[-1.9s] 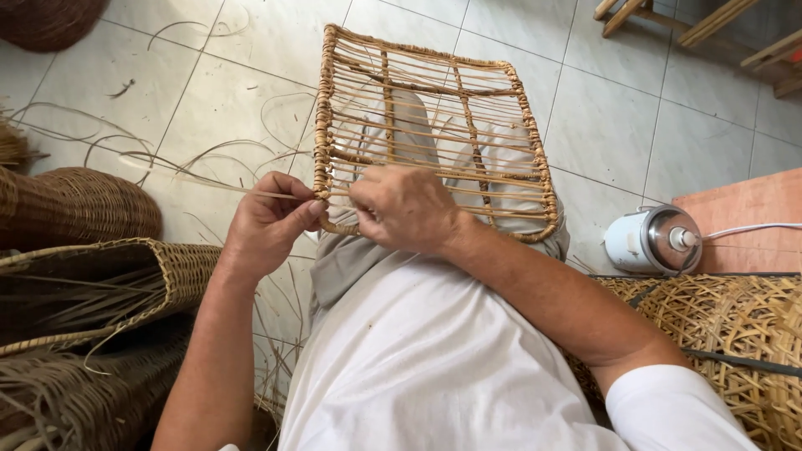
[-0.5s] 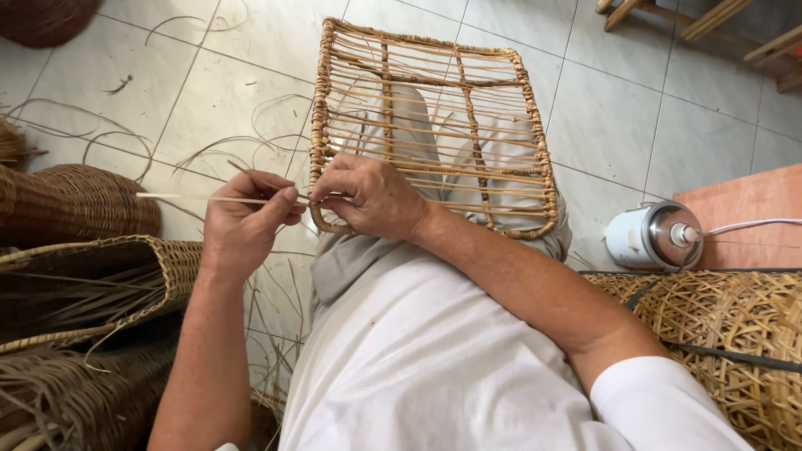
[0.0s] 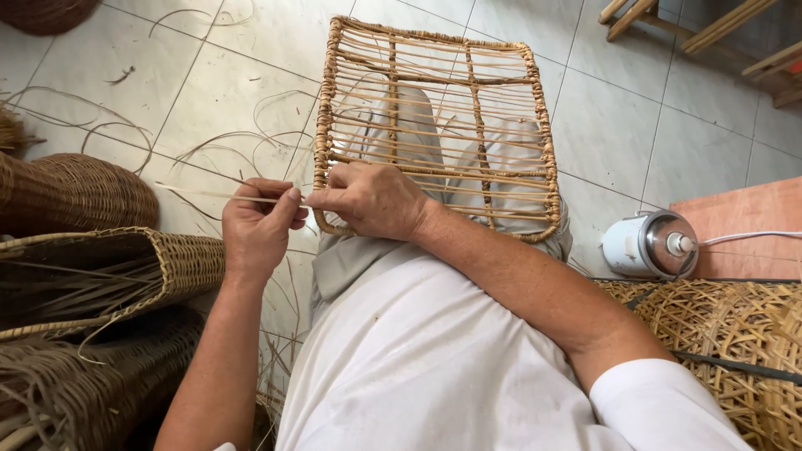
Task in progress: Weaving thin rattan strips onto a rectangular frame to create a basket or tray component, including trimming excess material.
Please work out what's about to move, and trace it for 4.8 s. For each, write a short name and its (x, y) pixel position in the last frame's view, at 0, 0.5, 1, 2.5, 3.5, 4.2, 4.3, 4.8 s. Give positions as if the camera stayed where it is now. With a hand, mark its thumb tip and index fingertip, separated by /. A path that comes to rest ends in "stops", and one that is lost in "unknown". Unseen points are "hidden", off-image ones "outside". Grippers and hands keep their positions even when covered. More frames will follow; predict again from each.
thin pale rattan strip: (238, 198) (238, 222) (250, 221) (287, 216) (286, 205) (274, 217) (266, 224) (266, 221)
left hand: (292, 191)/(289, 189) (301, 212)/(242, 171) (305, 209)/(304, 210) (333, 206)/(333, 205) (302, 202)/(305, 193) (316, 212)/(312, 199) (320, 220)/(312, 202) (327, 221)/(312, 201)
right hand: (325, 198)/(312, 203) (324, 204)/(305, 206) (328, 206)/(307, 203) (337, 202)/(324, 183) (353, 209)/(364, 209) (359, 213)/(373, 213) stops

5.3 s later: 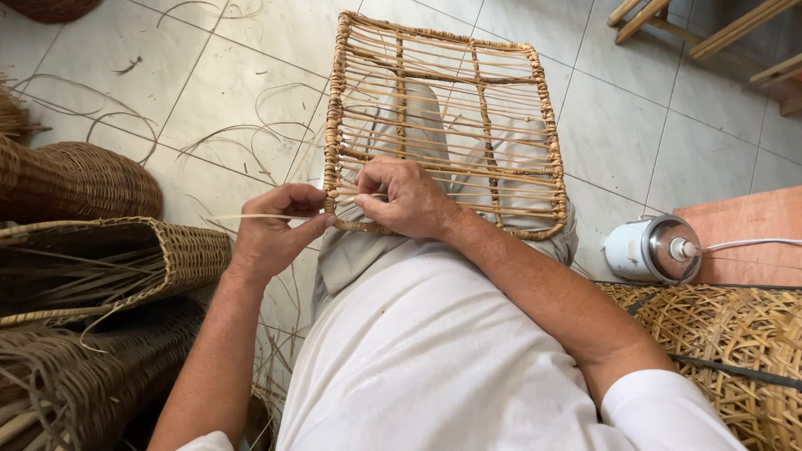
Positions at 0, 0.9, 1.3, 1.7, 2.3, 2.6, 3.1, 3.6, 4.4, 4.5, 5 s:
thin pale rattan strip: (273, 217) (275, 229) (271, 223) (269, 221) (275, 221) (283, 232) (273, 209) (271, 211) (284, 217) stops
left hand: (334, 222)/(320, 200) (332, 223)/(322, 202) (333, 228)/(322, 206) (337, 219)/(327, 204) (340, 215)/(326, 205) (341, 214)/(330, 208) (327, 192)/(328, 201) (306, 192)/(312, 199) (274, 191)/(297, 178) (267, 189)/(288, 172) (299, 214)/(313, 200)
right hand: (362, 203)/(368, 205) (359, 199)/(368, 200) (358, 203)/(367, 203) (360, 210)/(364, 213) (364, 231)/(375, 231) (363, 231)/(373, 232) (348, 182)/(349, 195) (347, 206)/(328, 199) (341, 229)/(317, 213) (336, 227)/(318, 213) (332, 218)/(324, 214)

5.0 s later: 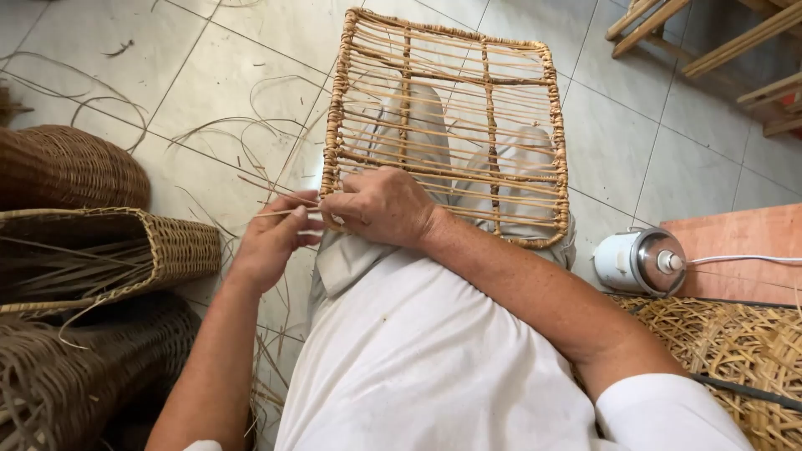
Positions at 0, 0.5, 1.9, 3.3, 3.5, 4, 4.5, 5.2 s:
thin pale rattan strip: (286, 212) (279, 197) (318, 193) (314, 197) (317, 197) (317, 195) (319, 203) (328, 204)
left hand: (298, 207)/(312, 193) (313, 210)/(312, 200) (311, 196)/(317, 199) (305, 181)/(307, 192) (291, 177)/(300, 190) (279, 173)/(286, 181) (288, 189)/(296, 195) (317, 192)/(320, 194)
right hand: (332, 212)/(324, 208) (330, 203)/(329, 209) (337, 205)/(329, 205) (328, 210)/(346, 204) (330, 206)/(343, 205) (347, 204)/(358, 204) (350, 210)/(363, 208) (353, 208)/(364, 209)

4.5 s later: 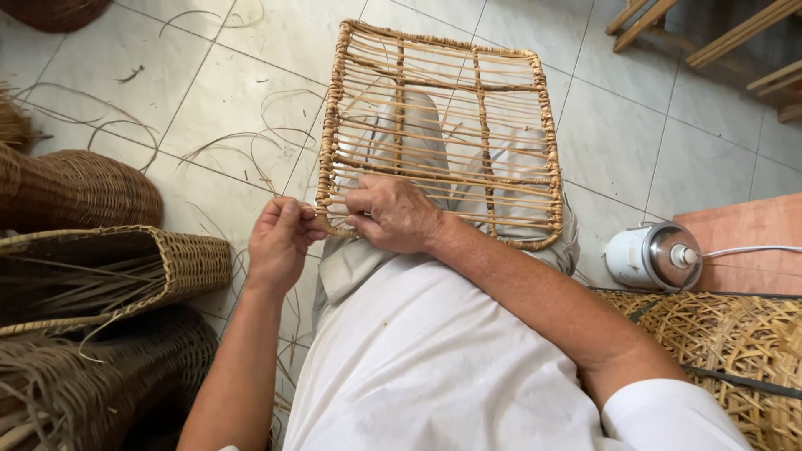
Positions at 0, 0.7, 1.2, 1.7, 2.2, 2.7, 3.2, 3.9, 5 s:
thin pale rattan strip: (321, 214) (329, 214) (332, 210) (339, 211) (338, 209) (335, 204) (332, 209) (312, 202) (324, 193)
left hand: (290, 201)/(298, 207) (319, 203)/(322, 204) (328, 205)/(319, 204) (346, 218)/(340, 214) (343, 218)/(336, 213) (316, 202)/(332, 202) (318, 202)/(329, 203) (320, 198)/(317, 202) (305, 197)/(299, 196)
right hand: (350, 220)/(363, 217) (353, 218)/(364, 218) (354, 217)/(368, 216) (357, 221)/(366, 219) (355, 220)/(367, 218) (355, 218)/(368, 216) (345, 211)/(356, 216) (324, 207)/(324, 213) (341, 213)/(338, 224)

